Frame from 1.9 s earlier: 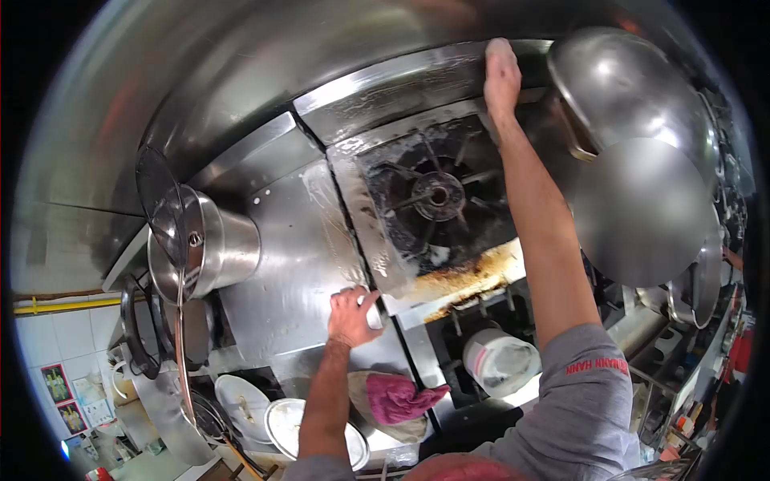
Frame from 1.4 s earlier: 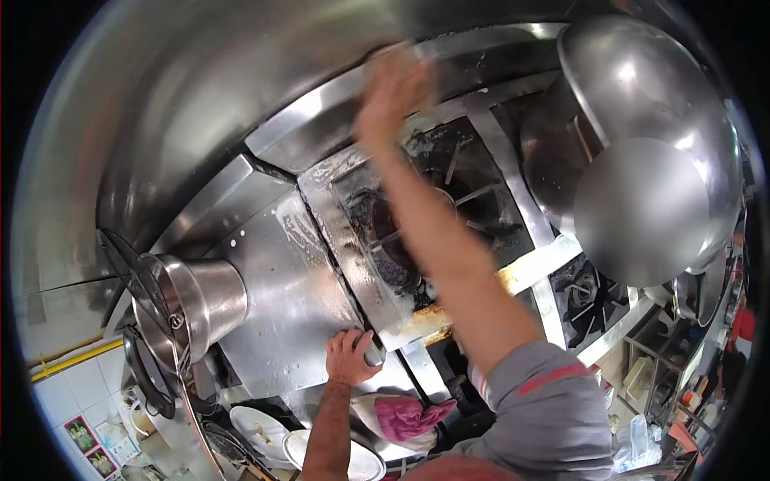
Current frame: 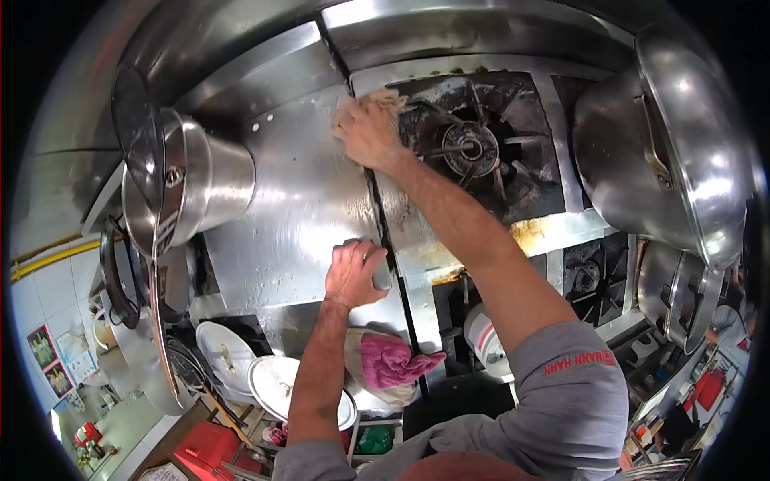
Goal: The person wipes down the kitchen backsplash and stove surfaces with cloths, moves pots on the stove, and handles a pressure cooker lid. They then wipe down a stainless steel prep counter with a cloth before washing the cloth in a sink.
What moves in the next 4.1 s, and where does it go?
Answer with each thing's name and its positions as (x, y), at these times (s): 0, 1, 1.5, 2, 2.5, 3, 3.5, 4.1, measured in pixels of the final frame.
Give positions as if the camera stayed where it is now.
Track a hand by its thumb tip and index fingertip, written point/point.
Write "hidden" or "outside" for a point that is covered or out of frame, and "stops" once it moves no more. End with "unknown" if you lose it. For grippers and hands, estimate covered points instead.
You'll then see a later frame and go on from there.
beige wiping cloth: (375, 114) (395, 236) (352, 113) (347, 150) (321, 88) (306, 67) (519, 60) (479, 24)
left hand: (383, 285)/(384, 251) (386, 286)/(370, 263) (390, 286)/(371, 267) (393, 289)/(381, 273) stops
right hand: (349, 136)/(347, 125) (378, 253)/(365, 234) (326, 131)/(313, 115) (332, 148)/(334, 119) (312, 104)/(309, 88) (301, 75)/(300, 63) (526, 55)/(523, 47) (449, 12)/(490, 3)

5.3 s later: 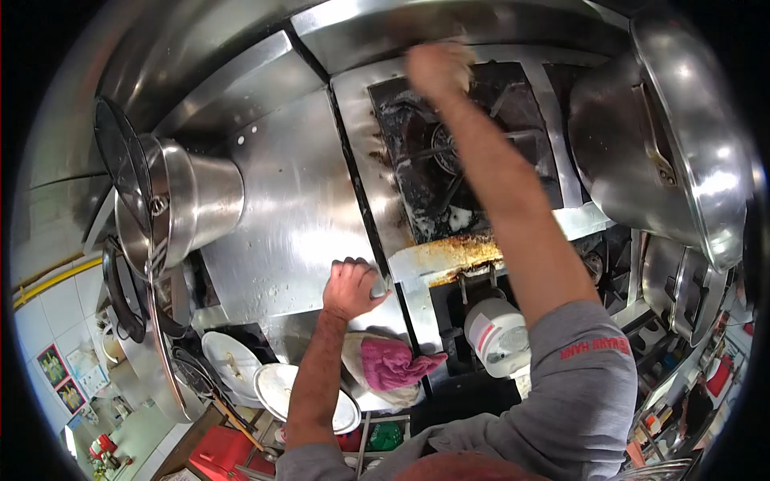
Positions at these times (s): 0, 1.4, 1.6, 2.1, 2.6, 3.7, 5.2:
beige wiping cloth: (452, 63) (334, 265) (322, 225) (339, 109) (329, 252) (382, 316) (382, 316)
left hand: (387, 292)/(373, 275) (284, 319)/(286, 316) (303, 283)/(302, 281) (339, 259)/(334, 266) (310, 288)/(308, 279) (340, 261)/(320, 266) (337, 259)/(321, 266)
right hand: (423, 63)/(427, 62) (317, 275)/(305, 254) (324, 245)/(316, 221) (335, 138)/(329, 119) (343, 281)/(334, 262) (495, 345)/(494, 334) (391, 245)/(385, 221)

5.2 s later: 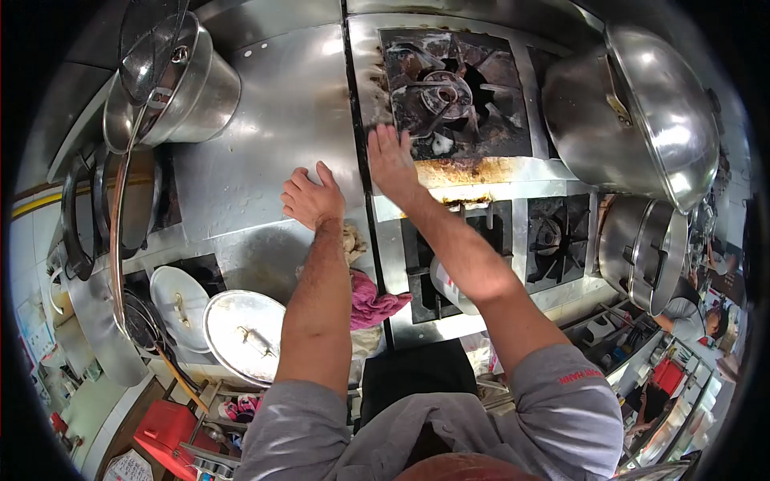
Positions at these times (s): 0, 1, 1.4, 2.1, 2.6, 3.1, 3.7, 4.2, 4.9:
dark scouring pad: (385, 126) (363, 86) (375, 138) (387, 146) (383, 144) (372, 104) (378, 129) (365, 52) (370, 110)
right hand: (378, 157)/(376, 134) (369, 120)/(364, 104) (402, 152)/(376, 146) (411, 158)/(390, 156) (408, 156)/(388, 155) (382, 128)/(371, 113) (370, 152)/(371, 130) (360, 80)/(364, 66) (361, 90)/(360, 79)

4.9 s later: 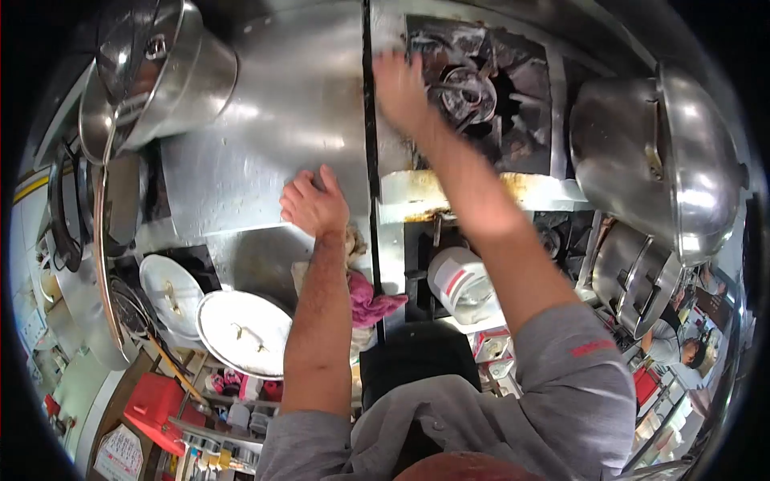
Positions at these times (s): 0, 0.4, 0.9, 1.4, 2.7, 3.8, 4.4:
beige wiping cloth: (355, 243) (355, 243) (355, 243) (355, 243) (355, 243) (355, 243) (365, 268)
dark scouring pad: (388, 110) (389, 149) (396, 157) (389, 160) hidden hidden hidden
right hand: (378, 85)/(379, 71) (405, 164)/(390, 160) (417, 171)/(399, 168) (411, 173)/(392, 171) (386, 41)/(381, 36) (343, 327)/(349, 297) (375, 262)/(373, 249)

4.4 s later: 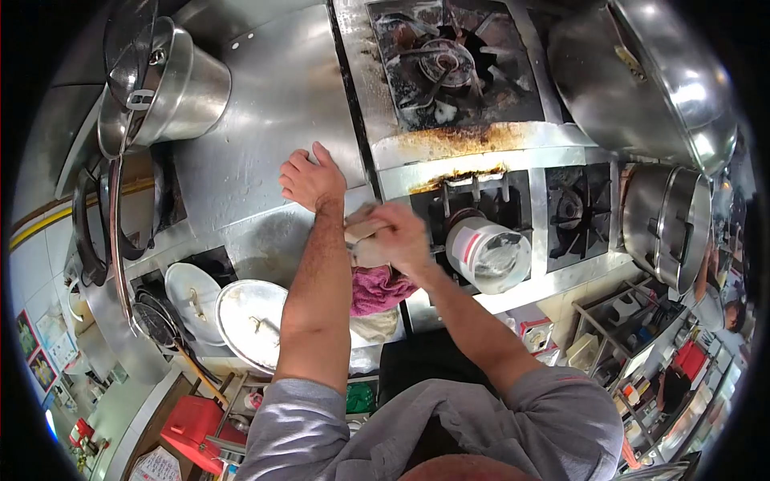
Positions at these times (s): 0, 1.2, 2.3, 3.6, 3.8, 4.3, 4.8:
beige wiping cloth: (367, 234) outside (313, 122) (412, 157) (374, 105) (340, 205) (403, 258)
left hand: (318, 145)/(303, 156) (318, 146)/(306, 158) (309, 156)/(301, 160) (310, 151)/(299, 156) (311, 152)/(299, 157) (284, 183)/(281, 169) (357, 245)/(327, 213)
right hand: (375, 225)/(371, 211) outside (293, 136)/(285, 127) (371, 170)/(363, 156) (352, 116)/(357, 93) (353, 218)/(344, 203) (421, 269)/(417, 253)

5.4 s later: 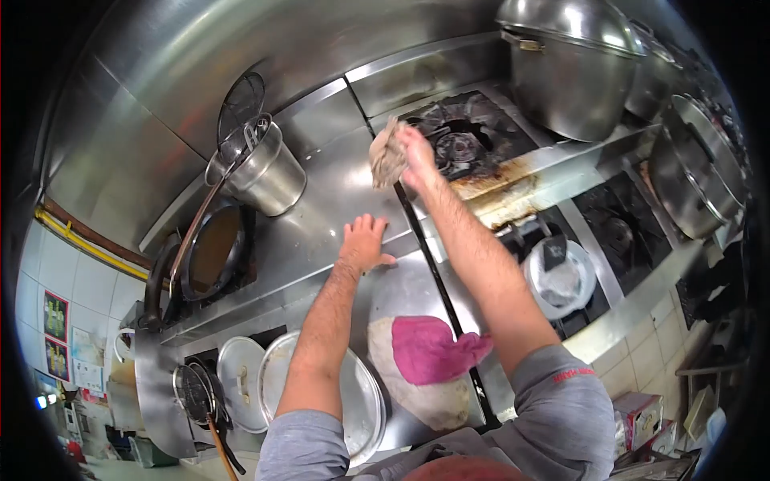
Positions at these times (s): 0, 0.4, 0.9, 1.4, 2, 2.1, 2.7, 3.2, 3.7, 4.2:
beige wiping cloth: (387, 154) (441, 79) (383, 135) (389, 235) outside outside outside outside (133, 419) (145, 397)
left hand: (391, 260)/(381, 222) (390, 249)/(386, 220) (392, 249)/(386, 218) (368, 395)/(348, 335) outside outside outside outside (147, 460)/(147, 453) (140, 391)/(141, 388)
right hand: (398, 131)/(395, 124) (419, 73)/(420, 73) (365, 149)/(369, 142) (387, 223)/(377, 219) outside outside outside (144, 474)/(148, 476) (131, 422)/(132, 419) (138, 355)/(141, 349)

